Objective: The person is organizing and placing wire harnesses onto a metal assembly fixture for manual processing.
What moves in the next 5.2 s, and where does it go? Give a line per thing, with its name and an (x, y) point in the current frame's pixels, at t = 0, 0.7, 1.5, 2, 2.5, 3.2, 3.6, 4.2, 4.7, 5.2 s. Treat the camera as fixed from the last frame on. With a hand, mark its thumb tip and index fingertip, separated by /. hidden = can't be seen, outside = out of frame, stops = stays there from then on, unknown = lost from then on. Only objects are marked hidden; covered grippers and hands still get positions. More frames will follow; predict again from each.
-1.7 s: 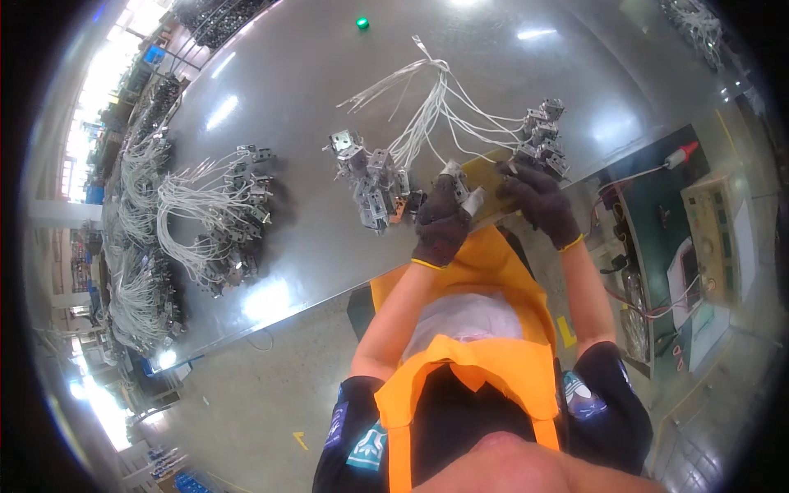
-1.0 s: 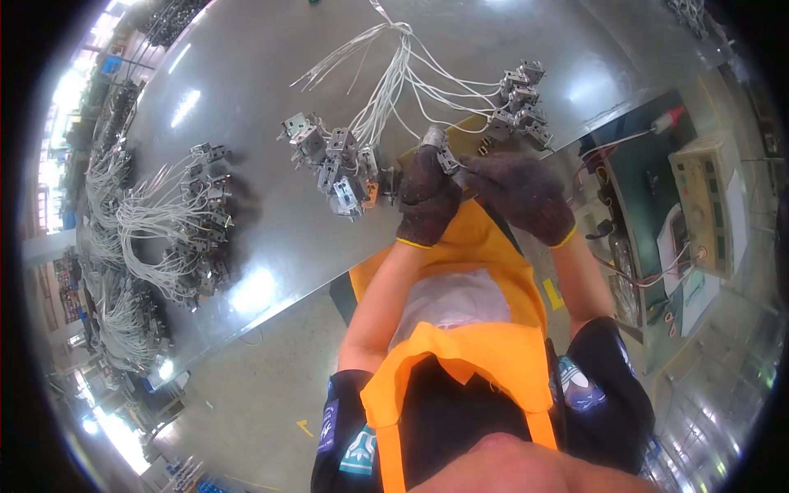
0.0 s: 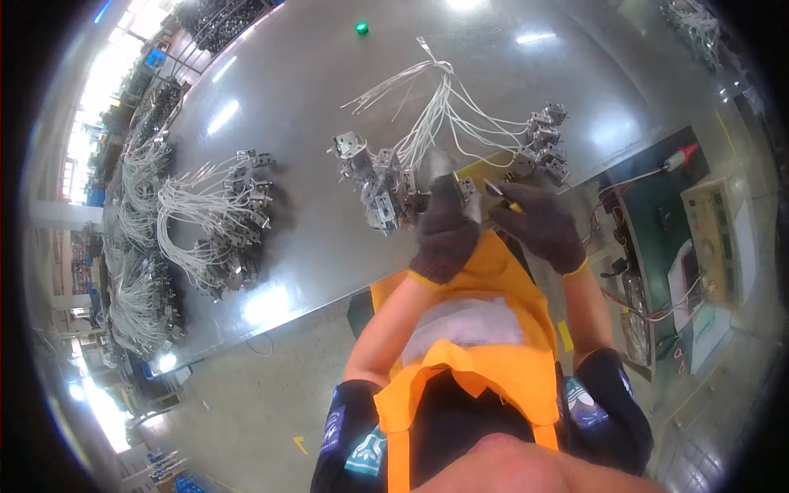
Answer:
tied bundle of white wires with metal switches: (449, 129) (438, 130) (447, 138) (446, 138) (443, 136) (438, 132) (447, 126) (450, 124) (444, 123) (449, 113)
small yellow-handled screwdriver: (508, 201) (485, 188) (522, 172) (492, 201) hidden hidden hidden hidden (504, 212) (498, 178)
left hand: (482, 197)/(462, 160) (420, 175)/(404, 128) (473, 200)/(454, 164) (492, 206)/(475, 174) (487, 200)/(480, 175) (458, 202)/(448, 167) (474, 200)/(454, 177) (486, 201)/(476, 174) (447, 211)/(444, 180) (435, 196)/(437, 163)
right hand: (492, 212)/(487, 202) (470, 191)/(469, 172) (511, 177)/(499, 150) (491, 209)/(489, 196) (492, 205)/(497, 197) (477, 195)/(471, 177) (511, 167)/(502, 159) (491, 207)/(492, 200) (490, 216)/(480, 195) (485, 181)/(484, 159)

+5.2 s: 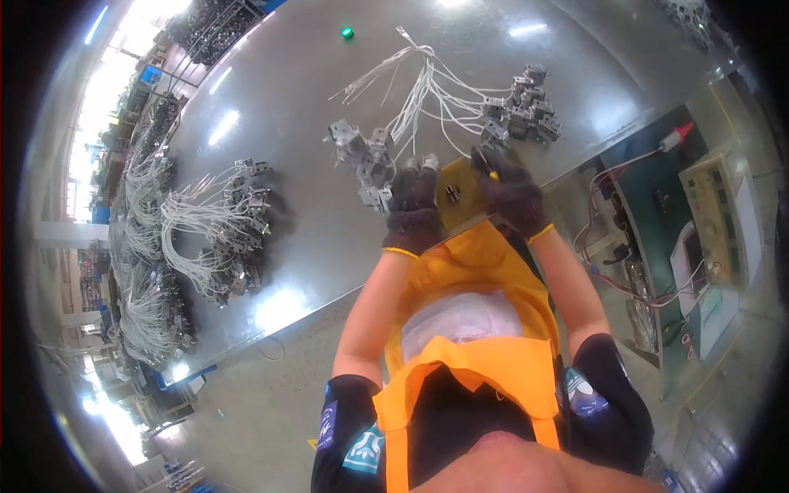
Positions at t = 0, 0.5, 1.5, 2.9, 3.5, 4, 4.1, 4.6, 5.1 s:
tied bundle of white wires with metal switches: (438, 108) (440, 107) (437, 118) (435, 117) (438, 121) (437, 122) (438, 116) (428, 120) (426, 120)
small yellow-handled screwdriver: (491, 170) (465, 177) hidden hidden hidden hidden hidden hidden (483, 192)
left hand: (430, 191)/(429, 158) (427, 161)/(415, 140) (487, 194)/(465, 159) (344, 175)/(321, 148) (358, 193)/(335, 158) (461, 182)/(429, 144) (447, 183)/(434, 145) (467, 193)/(442, 161) (482, 185)/(462, 162)
right hand: (477, 173)/(476, 152) (458, 182)/(457, 159) (484, 199)/(481, 186) (424, 169)/(401, 140) (440, 173)/(421, 146) (472, 203)/(464, 178) (482, 174)/(479, 149) (495, 181)/(483, 163) (488, 199)/(481, 183)

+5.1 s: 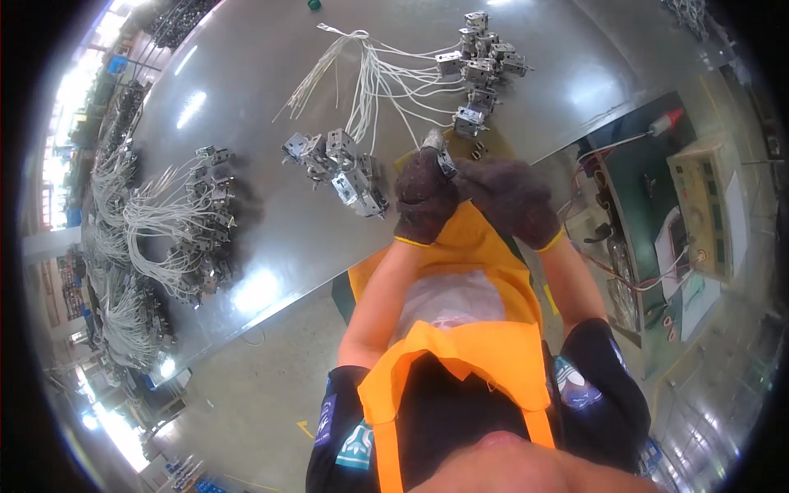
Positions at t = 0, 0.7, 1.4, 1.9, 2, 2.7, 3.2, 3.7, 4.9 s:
tied bundle of white wires with metal switches: (397, 96) (403, 86) (391, 86) (406, 78) (400, 81) (394, 100) (406, 96) (405, 92) (399, 97)
left hand: (459, 165)/(437, 140) (459, 169)/(452, 148) (366, 167)/(361, 140) (365, 166)/(376, 132) (368, 161)/(366, 120) (380, 162)/(380, 141) (447, 167)/(425, 134) (453, 165)/(441, 139) (447, 147)/(411, 116)
right hand: (467, 183)/(459, 165) (473, 181)/(471, 164) (399, 136)/(401, 109) (434, 101)/(436, 92) (413, 117)/(409, 106) (451, 135)/(446, 120) (467, 184)/(463, 161) (467, 178)/(465, 173) (448, 174)/(440, 146)

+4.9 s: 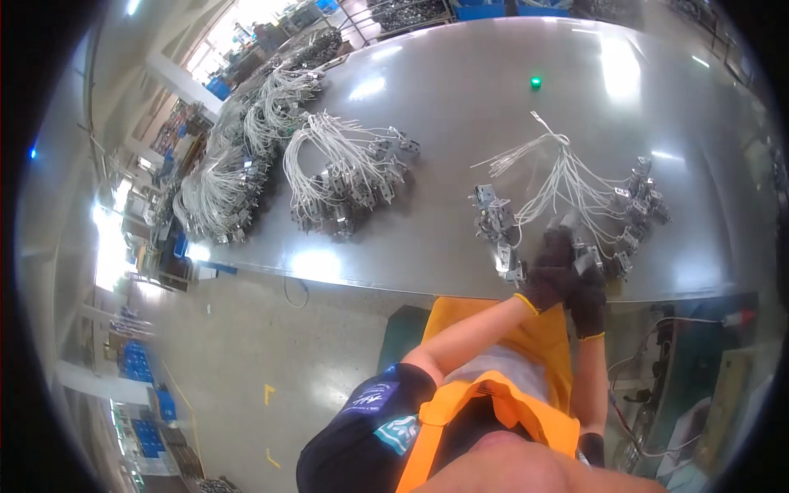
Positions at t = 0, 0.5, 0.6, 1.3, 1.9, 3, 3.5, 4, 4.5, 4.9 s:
small yellow-handled screwdriver: hidden hidden hidden hidden hidden hidden hidden hidden (561, 258) (608, 265)
left hand: (582, 253)/(573, 216) (544, 260)/(548, 249) (564, 266)/(559, 239) (571, 278)/(578, 247) (576, 284)/(577, 248) (579, 280)/(576, 247) (525, 271)/(532, 244) (563, 287)/(567, 254) (533, 258)/(534, 232) (553, 259)/(552, 230)
right hand: (569, 275)/(574, 251) (604, 268)/(602, 253) (602, 266)/(600, 251) (578, 292)/(578, 277) (581, 284)/(581, 269) (625, 379)/(637, 385) (572, 457)/(586, 475) (561, 471)/(548, 466) (544, 265)/(542, 244) (596, 267)/(600, 245)

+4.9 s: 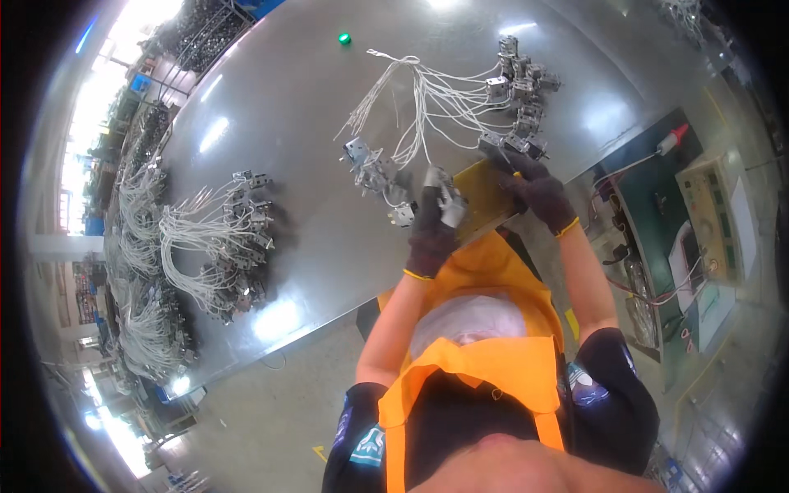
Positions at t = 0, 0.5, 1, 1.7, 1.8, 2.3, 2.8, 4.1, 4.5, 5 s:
small yellow-handled screwdriver: (513, 170) (487, 200) (493, 209) (484, 193) (489, 192) (535, 150) (494, 188) (501, 186) (510, 174) (499, 197)
left hand: (452, 200)/(435, 172) (489, 210)/(472, 177) (472, 223)/(446, 187) (393, 154)/(371, 123) (412, 151)/(394, 121) (440, 207)/(430, 179) (480, 200)/(454, 170) (433, 192)/(420, 166) (454, 188)/(436, 156) (487, 203)/(462, 170)
right hand: (501, 180)/(493, 155) (489, 208)/(483, 189) (477, 220)/(471, 208) (469, 202)/(465, 174) (470, 200)/(466, 176) (517, 155)/(513, 145) (502, 204)/(491, 181) (486, 190)/(478, 170) (492, 180)/(489, 160) (505, 208)/(495, 190)

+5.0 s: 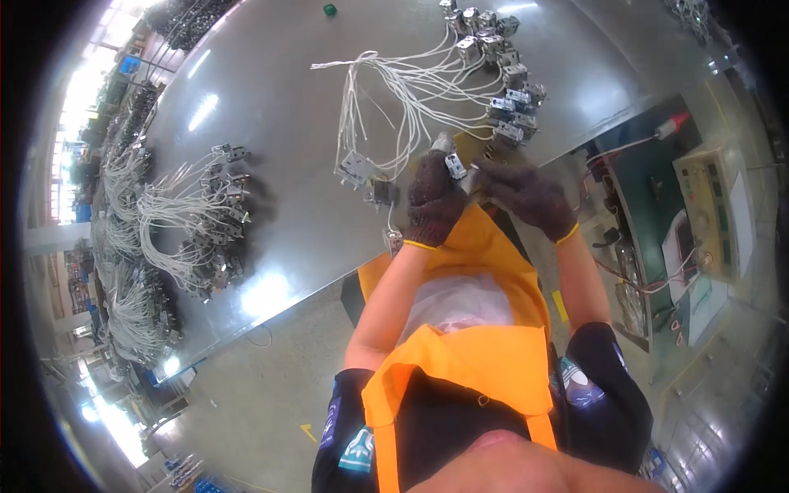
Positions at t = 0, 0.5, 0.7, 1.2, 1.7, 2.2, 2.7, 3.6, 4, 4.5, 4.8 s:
tied bundle of white wires with metal switches: (422, 92) (425, 96) (422, 96) (425, 95) (422, 96) (425, 97) (419, 84) (414, 86) (411, 79) (416, 83) (407, 82)
small yellow-handled screwdriver: (481, 171) (482, 170) (482, 170) (483, 168) (452, 171) (486, 163) (488, 168) (492, 180) (456, 168) (492, 140) (474, 169)
left hand: (470, 178)/(444, 143) (469, 175)/(461, 153) (470, 174)/(457, 147) (371, 161)/(380, 136) (416, 161)/(400, 124) (414, 171)/(405, 144) (463, 171)/(439, 139) (433, 189)/(414, 144) (404, 169)/(388, 127) (443, 172)/(430, 144) (466, 174)/(443, 139)
right hand: (487, 182)/(477, 164) (482, 186)/(478, 170) (474, 180)/(475, 169) (460, 187)/(450, 165) (443, 181)/(430, 162) (471, 175)/(462, 157) (477, 159)/(467, 142) (463, 197)/(458, 186) (441, 173)/(440, 143) (475, 151)/(473, 130) (475, 179)/(464, 154)

